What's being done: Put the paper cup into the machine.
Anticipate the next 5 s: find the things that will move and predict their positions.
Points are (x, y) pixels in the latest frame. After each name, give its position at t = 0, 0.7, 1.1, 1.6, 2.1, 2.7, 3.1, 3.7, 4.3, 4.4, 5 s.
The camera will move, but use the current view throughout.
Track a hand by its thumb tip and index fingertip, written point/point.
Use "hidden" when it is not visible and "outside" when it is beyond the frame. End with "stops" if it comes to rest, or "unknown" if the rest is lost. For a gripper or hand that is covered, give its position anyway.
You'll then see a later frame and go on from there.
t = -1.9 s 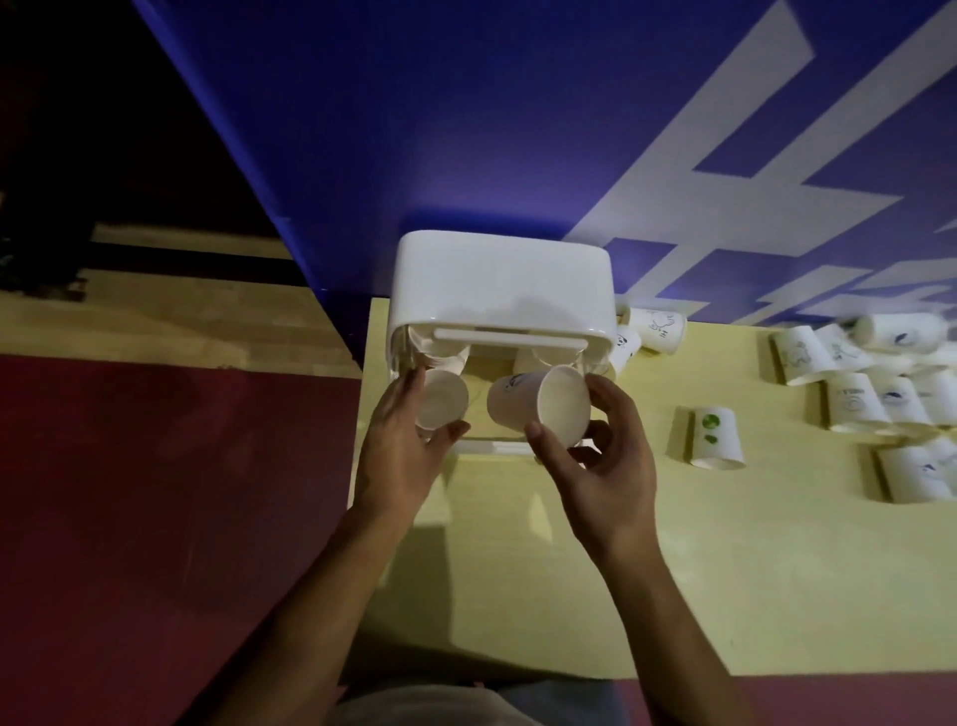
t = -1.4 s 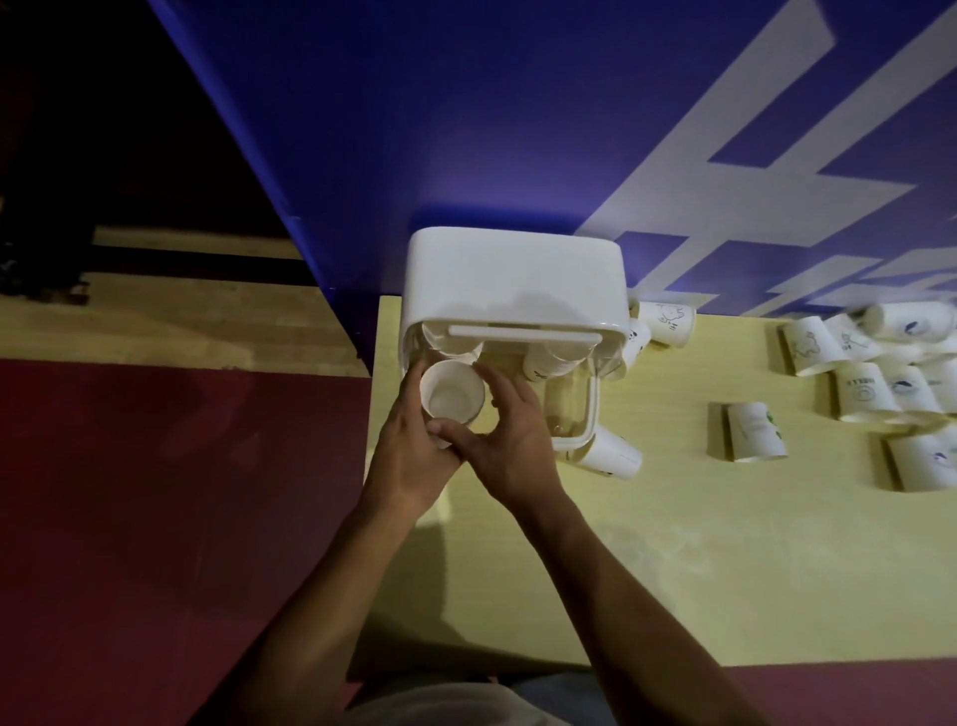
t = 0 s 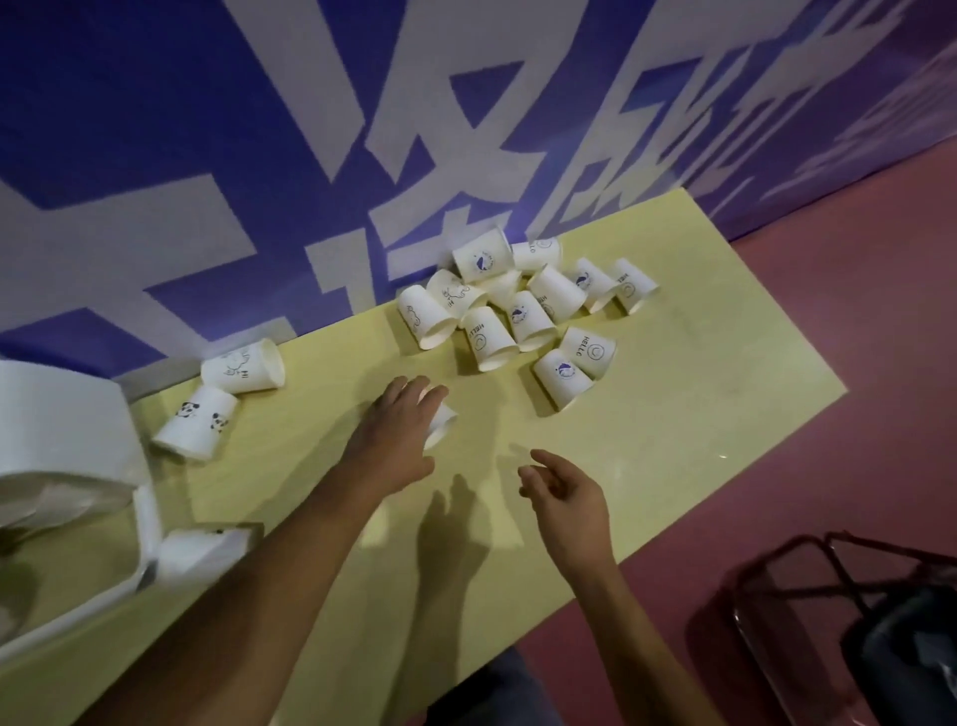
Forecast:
paper cup with green print: (432, 421) (521, 365) (221, 503) outside outside hidden hidden hidden hidden hidden hidden
paper cup with blue logo: (562, 379) (567, 379) (490, 418) (103, 557) (52, 547) (107, 544) (115, 545) stops
paper cup with panda print: (202, 555) (202, 555) (202, 555) (202, 555) (202, 555) hidden hidden (215, 550) (256, 461) (249, 463) (235, 471)
paper cup with animal drawing: (244, 367) (244, 367) (244, 367) (244, 367) (244, 367) (244, 367) (244, 367) (244, 367) (244, 367) (244, 367) (262, 360)
left hand: (429, 457)/(442, 385) (492, 423)/(452, 388) (300, 521)/(235, 480) outside (114, 578)/(71, 537) (95, 594)/(67, 542) (76, 613)/(47, 549) (194, 627)/(143, 578) (290, 501)/(244, 494) (292, 488)/(234, 479) (273, 471)/(227, 459)
right hand: (528, 469)/(529, 451) (553, 405)/(589, 393) (479, 430)/(517, 403) (68, 597)/(125, 528) outside/(41, 511) (36, 597)/(89, 509) (112, 553)/(148, 508) (203, 602)/(215, 536) (303, 454)/(260, 407) (304, 467)/(260, 438) (288, 399)/(271, 330)

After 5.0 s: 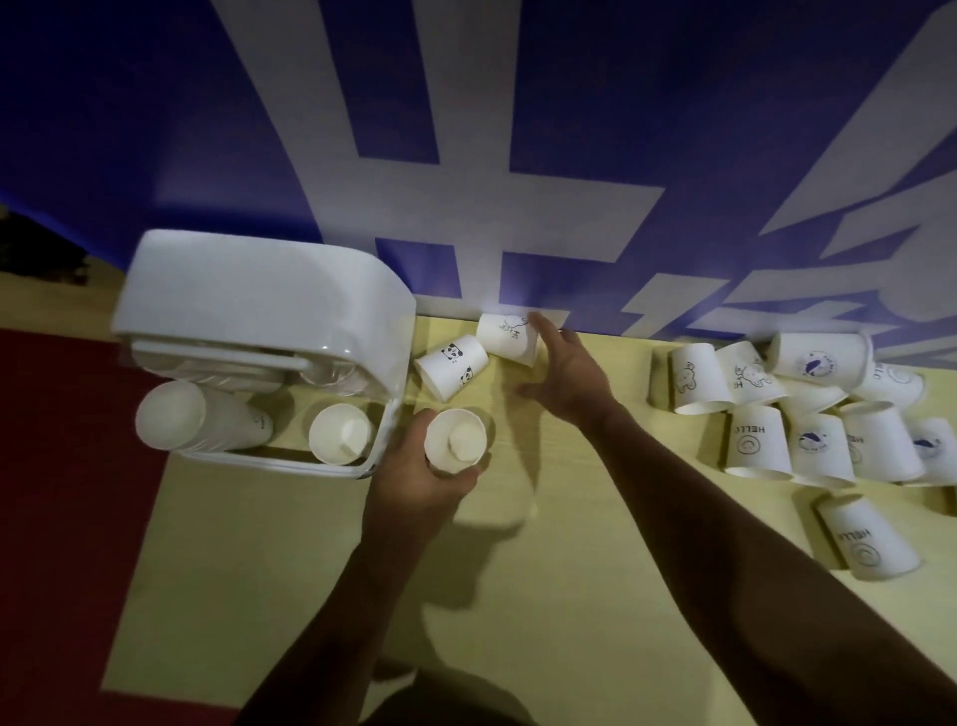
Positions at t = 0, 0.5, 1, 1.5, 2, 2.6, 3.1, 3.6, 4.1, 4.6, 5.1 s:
paper cup with panda print: (455, 442) (356, 476) (344, 434) (349, 430) hidden hidden hidden hidden hidden hidden hidden
paper cup with animal drawing: (508, 337) (518, 403) (399, 469) (330, 442) (337, 434) (329, 427) (329, 427) (329, 427) (329, 427) hidden hidden
paper cup with panda print: (452, 367) (452, 367) (452, 367) (452, 367) (452, 367) (441, 361) (616, 444) (634, 466) (406, 459) (322, 434) (316, 433)
HELLO smiley paper cup: (867, 537) (867, 537) (867, 537) (867, 537) (867, 537) (867, 537) (854, 542) (850, 547) (528, 487) (382, 479) (314, 440)
left hand: (486, 465)/(453, 425) (368, 528)/(320, 464) (320, 481)/(290, 407) (337, 485)/(320, 407) (309, 496)/(300, 419) (431, 406)/(421, 366) (620, 487)/(601, 434) (674, 494)/(625, 441) (437, 491)/(385, 418) (329, 474)/(298, 401) (328, 489)/(307, 397)
right hand: (514, 388)/(533, 317) (490, 435)/(542, 386) (347, 497)/(434, 447) (261, 474)/(329, 411) (288, 464)/(350, 412) (591, 647)/(586, 638) (818, 573)/(912, 560) (840, 562)/(899, 551) (517, 516)/(577, 453) (343, 504)/(420, 459) (259, 472)/(334, 409)

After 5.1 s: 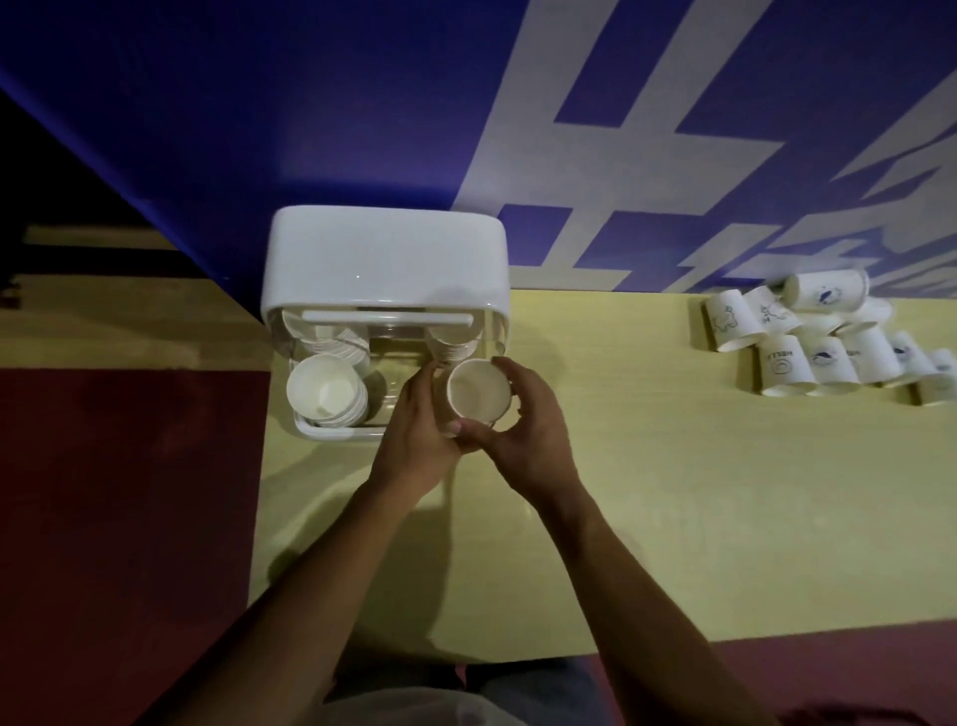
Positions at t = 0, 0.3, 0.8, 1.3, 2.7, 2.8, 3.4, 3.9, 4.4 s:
HELLO smiley paper cup: (477, 392) (458, 398) (481, 389) (481, 389) (481, 389) (481, 389) hidden hidden hidden
paper cup with blue logo: (825, 290) (825, 290) (825, 290) (830, 291) (606, 403) (558, 416) (467, 388) (449, 393) hidden
paper cup with blue logo: (831, 362) (831, 362) (831, 362) (831, 362) (779, 385) (706, 394) (591, 391) (486, 388) (456, 395)
left hand: (490, 436)/(439, 362) (484, 454)/(446, 370) (635, 418)/(624, 373) (865, 333)/(856, 272) (664, 423)/(620, 372) (614, 430)/(563, 380) (497, 407)/(458, 358) (492, 435)/(435, 357) (481, 454)/(424, 372)
right hand: (450, 420)/(493, 361) (441, 415)/(476, 371) (671, 408)/(669, 394) (902, 426)/(897, 416) (759, 398)/(790, 364) (692, 408)/(725, 372) (588, 404)/(625, 369) (462, 414)/(502, 357) (440, 414)/(466, 362)

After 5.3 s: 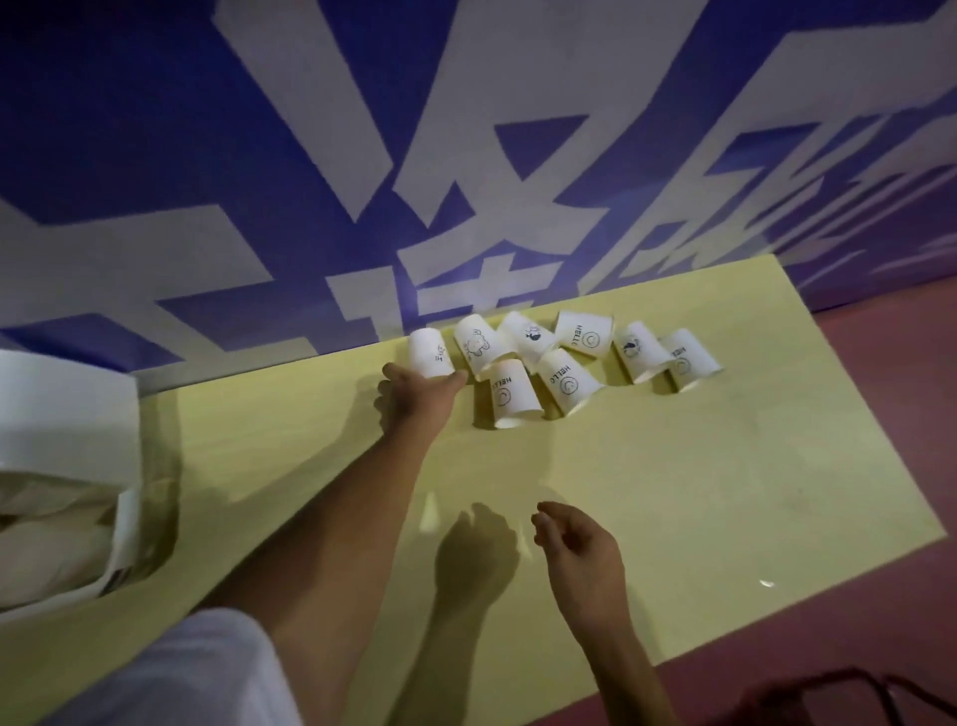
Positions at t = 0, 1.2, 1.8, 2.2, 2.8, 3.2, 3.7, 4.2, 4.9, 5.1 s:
paper cup with animal drawing: (429, 355) (367, 467) outside (74, 542) hidden hidden hidden hidden hidden hidden
HELLO smiley paper cup: (568, 380) (512, 432) (87, 563) (17, 566) outside outside outside hidden hidden hidden
HELLO smiley paper cup: (513, 392) (513, 392) (513, 392) (513, 392) (513, 392) (513, 392) (513, 392) (505, 388) (499, 442) (460, 452)
HELLO smiley paper cup: (689, 359) (689, 359) (689, 359) (689, 359) (689, 359) (689, 359) (689, 359) (689, 359) (717, 374) (677, 401)
left hand: (466, 372)/(405, 374) (405, 488)/(334, 434) outside (71, 572)/(8, 527) (60, 627)/outside (76, 630)/outside (335, 516)/(331, 461) (540, 399)/(485, 419) (515, 455)/(471, 425) (490, 463)/(435, 422)
right hand: (540, 517)/(537, 503) (488, 449)/(536, 395) (50, 596)/(169, 492) outside/(107, 496) outside/(14, 520) outside/(18, 516) (401, 497)/(412, 475) (628, 478)/(623, 467) (691, 383)/(732, 373) (656, 408)/(705, 383)

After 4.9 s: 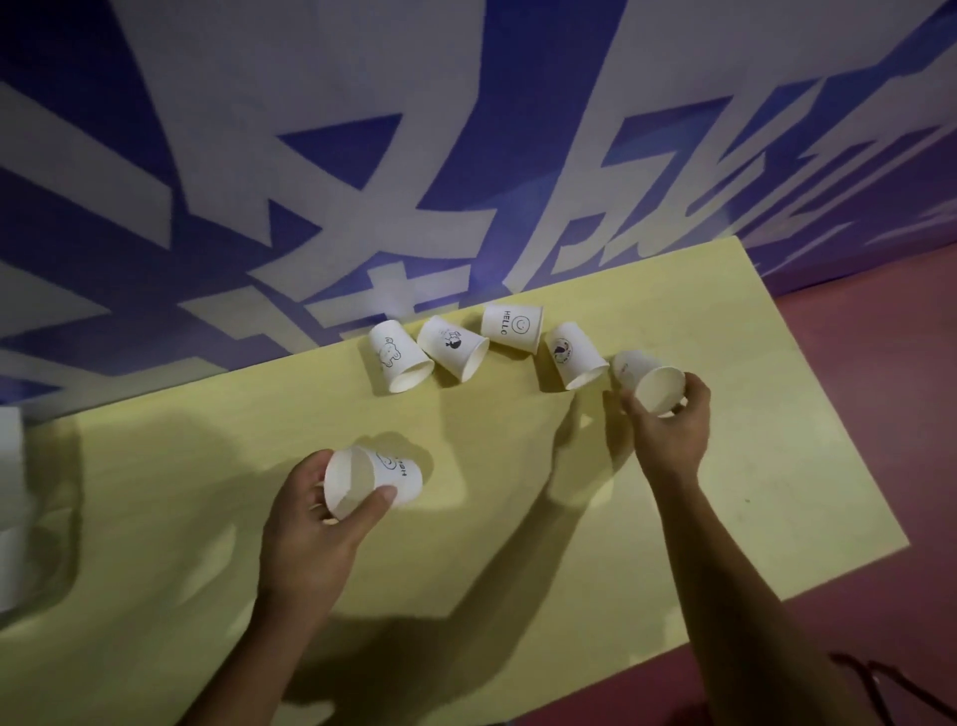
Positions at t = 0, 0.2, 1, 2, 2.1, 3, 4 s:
HELLO smiley paper cup: (371, 481) (310, 501) outside hidden hidden hidden hidden
HELLO smiley paper cup: (649, 382) (582, 424) outside outside outside hidden hidden
HELLO smiley paper cup: (511, 326) (511, 326) (511, 326) (511, 326) (511, 326) (511, 326) (466, 393)
left hand: (392, 493)/(348, 458) (345, 512)/(294, 462) outside outside outside (424, 439)/(396, 379) (498, 420)/(453, 357)
right hand: (620, 392)/(668, 379) (556, 433)/(619, 400) outside outside outside (475, 462)/(504, 428) (565, 369)/(598, 361)

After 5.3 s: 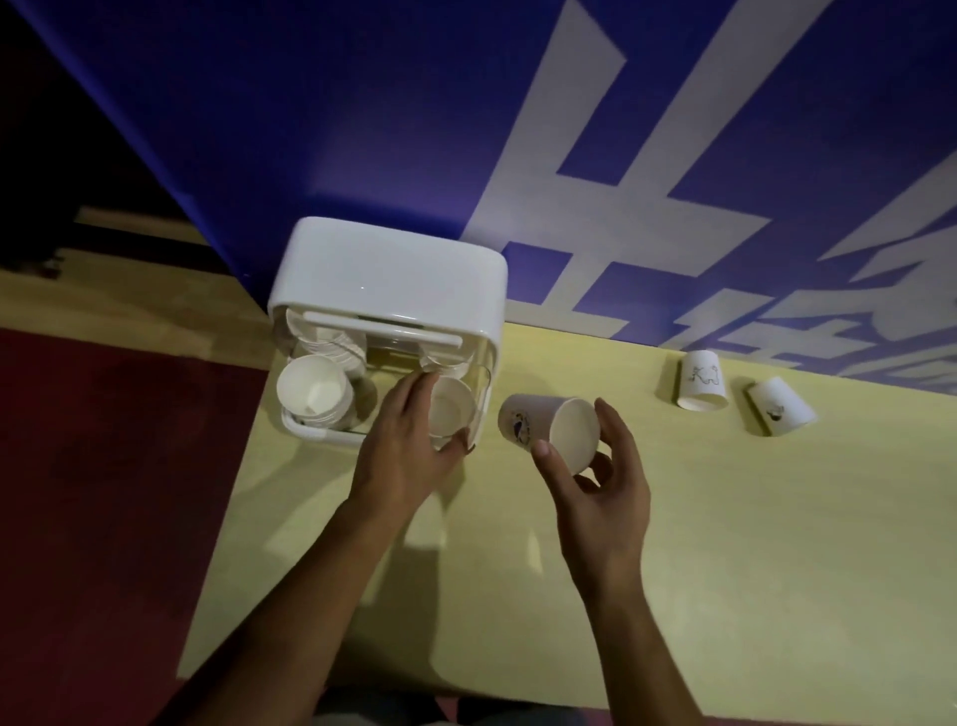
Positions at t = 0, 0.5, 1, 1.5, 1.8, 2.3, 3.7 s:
paper cup with blue logo: (550, 428) (453, 405) (436, 406) (436, 406) (436, 406) (436, 406) hidden
paper cup with animal drawing: (701, 380) (701, 380) (701, 380) (701, 380) (693, 372) (769, 433) (446, 400)
paper cup with dark cartoon print: (781, 406) (781, 406) (781, 406) (781, 406) (781, 406) (792, 413) (502, 398)
left hand: (467, 433)/(432, 374) (460, 459)/(420, 371) (441, 462)/(423, 391) (726, 410)/(654, 382) (718, 399)/(665, 385) (798, 453)/(742, 407) (476, 428)/(435, 370)
right hand: (538, 444)/(597, 399) (421, 422)/(470, 372) (458, 428)/(494, 385) (790, 485)/(793, 469) (811, 489)/(808, 477) (784, 433)/(810, 425) (474, 416)/(538, 366)

